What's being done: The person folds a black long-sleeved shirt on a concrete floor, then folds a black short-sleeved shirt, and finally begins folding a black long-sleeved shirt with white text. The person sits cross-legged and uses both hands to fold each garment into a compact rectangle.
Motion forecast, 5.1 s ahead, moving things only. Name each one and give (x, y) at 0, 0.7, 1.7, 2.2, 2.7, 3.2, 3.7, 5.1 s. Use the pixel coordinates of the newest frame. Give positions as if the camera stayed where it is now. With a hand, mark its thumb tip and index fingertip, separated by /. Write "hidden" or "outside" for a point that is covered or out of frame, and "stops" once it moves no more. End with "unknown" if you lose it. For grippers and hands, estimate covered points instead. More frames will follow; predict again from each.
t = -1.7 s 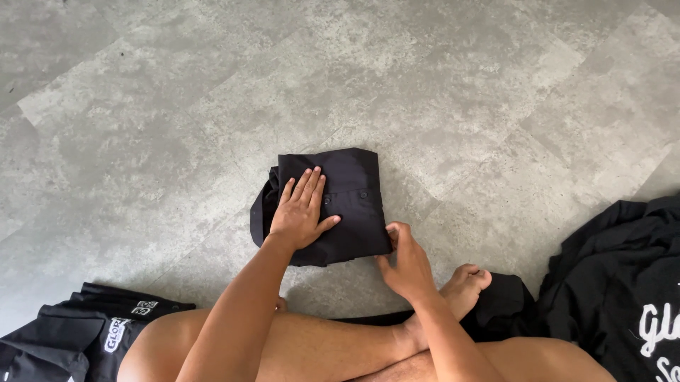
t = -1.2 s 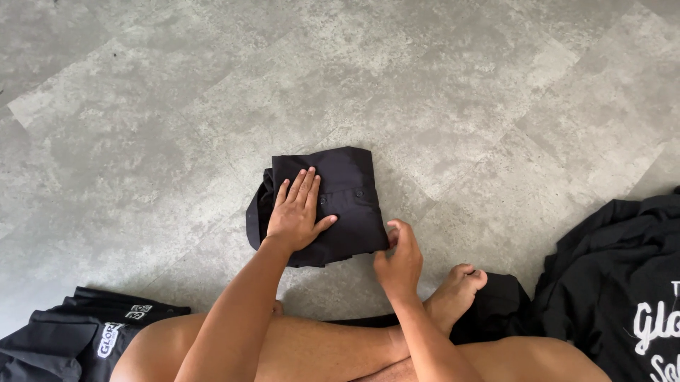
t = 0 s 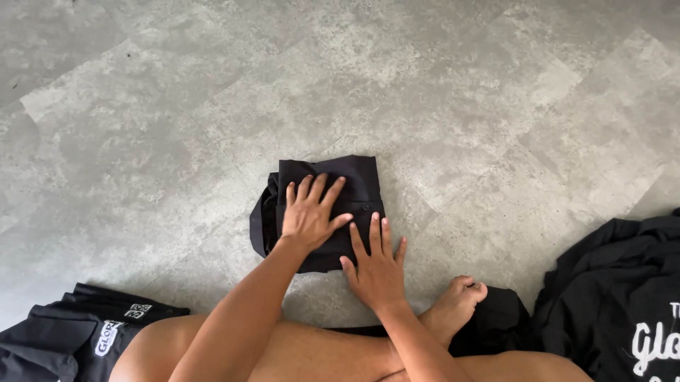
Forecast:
black collared shirt with chest patches: (322, 214) (325, 217) (325, 218) (325, 219) (327, 219) (323, 221) (334, 241) (347, 235)
left hand: (352, 220)/(344, 181) (394, 226)/(379, 185) (377, 173)/(369, 167) (379, 169)/(377, 170) (386, 193)/(384, 157) (346, 215)/(345, 170) (357, 237)/(357, 186) (339, 253)/(335, 243)
right hand: (341, 256)/(353, 225) (337, 267)/(352, 232) (338, 264)/(350, 231) (339, 264)/(351, 230) (338, 265)/(351, 231) (335, 257)/(351, 226) (350, 221)/(370, 193) (380, 224)/(388, 219)

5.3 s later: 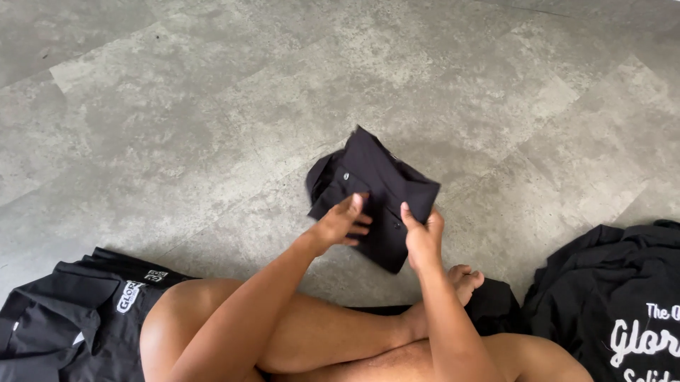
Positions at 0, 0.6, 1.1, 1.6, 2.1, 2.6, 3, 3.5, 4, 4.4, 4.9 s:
black collared shirt with chest patches: (372, 198) (366, 215) stops
left hand: (354, 192)/(365, 197) (311, 171)/(314, 177) (318, 176)/(311, 179) (320, 181)/(318, 180) (322, 179)/(322, 182) (321, 181)/(318, 185) (323, 177)/(320, 179) (324, 178)/(324, 176) (328, 174)/(330, 174) stops
right hand: (401, 203)/(404, 203) (361, 262)/(336, 246) (356, 243)/(354, 231) (406, 219)/(409, 226) (413, 201)/(407, 206) (416, 194)/(412, 203) (413, 194)/(419, 192) (414, 184)/(410, 186) (410, 194)/(410, 190) (411, 193)/(408, 189) (408, 189)/(403, 191)

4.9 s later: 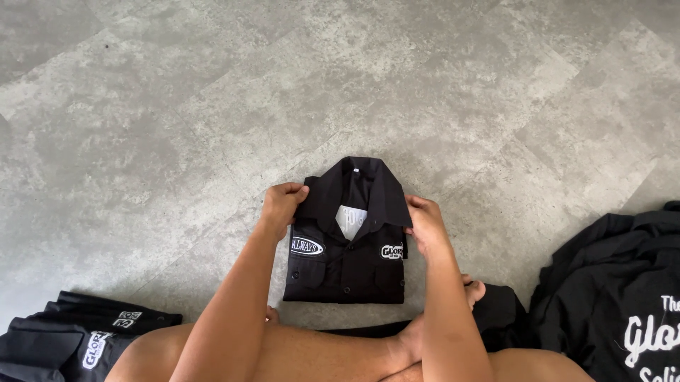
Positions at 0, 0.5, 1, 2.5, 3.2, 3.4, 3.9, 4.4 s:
black collared shirt with chest patches: (348, 233) (349, 235) (350, 229) (352, 232) (353, 232) (354, 234) (354, 225) (360, 224)
left hand: (309, 188)/(308, 189) (305, 191)/(302, 192) (299, 198)/(297, 193) (302, 243)/(296, 240) (297, 230)/(291, 234) (315, 253)/(283, 246) (315, 243)/(297, 230) (313, 239)/(320, 219)
right hand: (396, 199)/(391, 200) (399, 200)/(406, 203) (405, 209)/(409, 204) (401, 233)/(409, 230) (405, 228)/(410, 229) (405, 231)/(413, 228) (399, 241)/(416, 232) (409, 241)/(427, 231)

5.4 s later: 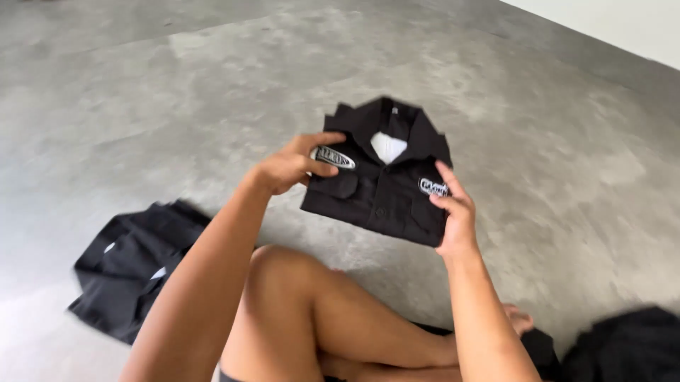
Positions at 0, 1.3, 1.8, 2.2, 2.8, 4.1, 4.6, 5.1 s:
black collared shirt with chest patches: (382, 173) (104, 295) (101, 293) (297, 185) stops
black long-sleeved shirt with white script text: (635, 353) (635, 353) (635, 353) (635, 353) (635, 353) outside outside (557, 281)
left hand: (335, 174)/(339, 140) (145, 343)/(100, 322) (140, 343)/(86, 344) (100, 344)/(45, 365) (495, 355)/(493, 318) (640, 373)/(630, 352) (570, 272)/(561, 259) (393, 200)/(385, 193)
right hand: (431, 199)/(436, 164) (192, 244)/(171, 217) (194, 241)/(181, 215) (209, 199)/(202, 189) (572, 317)/(577, 297) outside outside (531, 344)/(553, 320)

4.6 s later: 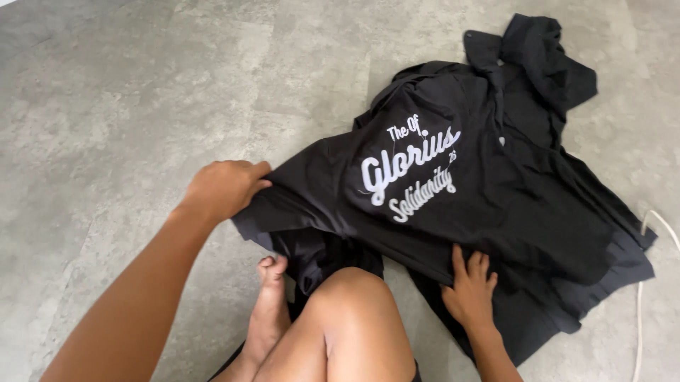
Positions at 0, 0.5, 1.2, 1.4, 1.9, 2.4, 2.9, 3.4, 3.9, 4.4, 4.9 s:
black long-sleeved shirt with white script text: (446, 196) (274, 187) (61, 280) (67, 278) (85, 267) (69, 275) (86, 251) (98, 254) (83, 277) (88, 287) (63, 274)
left hand: (267, 185)/(254, 182) (111, 294)/(97, 298) outside/(9, 358) (80, 349)/(64, 302) (84, 312)/(46, 290) (86, 296)/(31, 268) (85, 190)/(81, 183) (110, 290)/(94, 281) outside outside outside
right hand: (445, 284)/(458, 249) (336, 236)/(330, 202) (213, 250)/(174, 246) (244, 251)/(201, 255) (274, 242)/(237, 235) (227, 261)/(202, 231) (223, 290)/(206, 239) (254, 255)/(212, 241) (255, 263)/(245, 263) (276, 254)/(266, 250) (251, 205)/(246, 203)

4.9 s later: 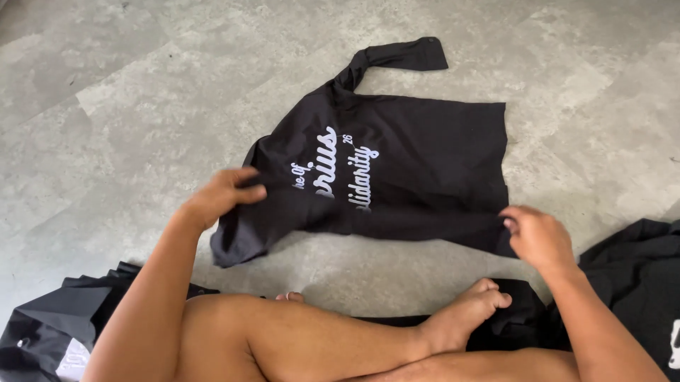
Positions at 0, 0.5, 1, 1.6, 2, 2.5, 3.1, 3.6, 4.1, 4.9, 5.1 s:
black long-sleeved shirt with white script text: (377, 170) (377, 169) (375, 190) (377, 182) stops
left hand: (263, 194)/(266, 176) (285, 206)/(256, 174) (246, 246)/(240, 241) (266, 210)/(252, 190) (313, 218)/(313, 175) (339, 280)/(366, 244) (339, 281)/(364, 239) (340, 280)/(365, 238) (343, 251)/(357, 230) (251, 232)/(224, 205) (247, 196)/(231, 182)
right hand: (511, 224)/(501, 218) (499, 227)/(525, 200) (502, 254)/(497, 247) (503, 222)/(514, 223) (502, 250)/(525, 209) (505, 248)/(519, 202) (367, 266)/(371, 228) (462, 233)/(488, 209) (367, 266)/(372, 229) (339, 283)/(330, 245) (334, 278)/(329, 241)

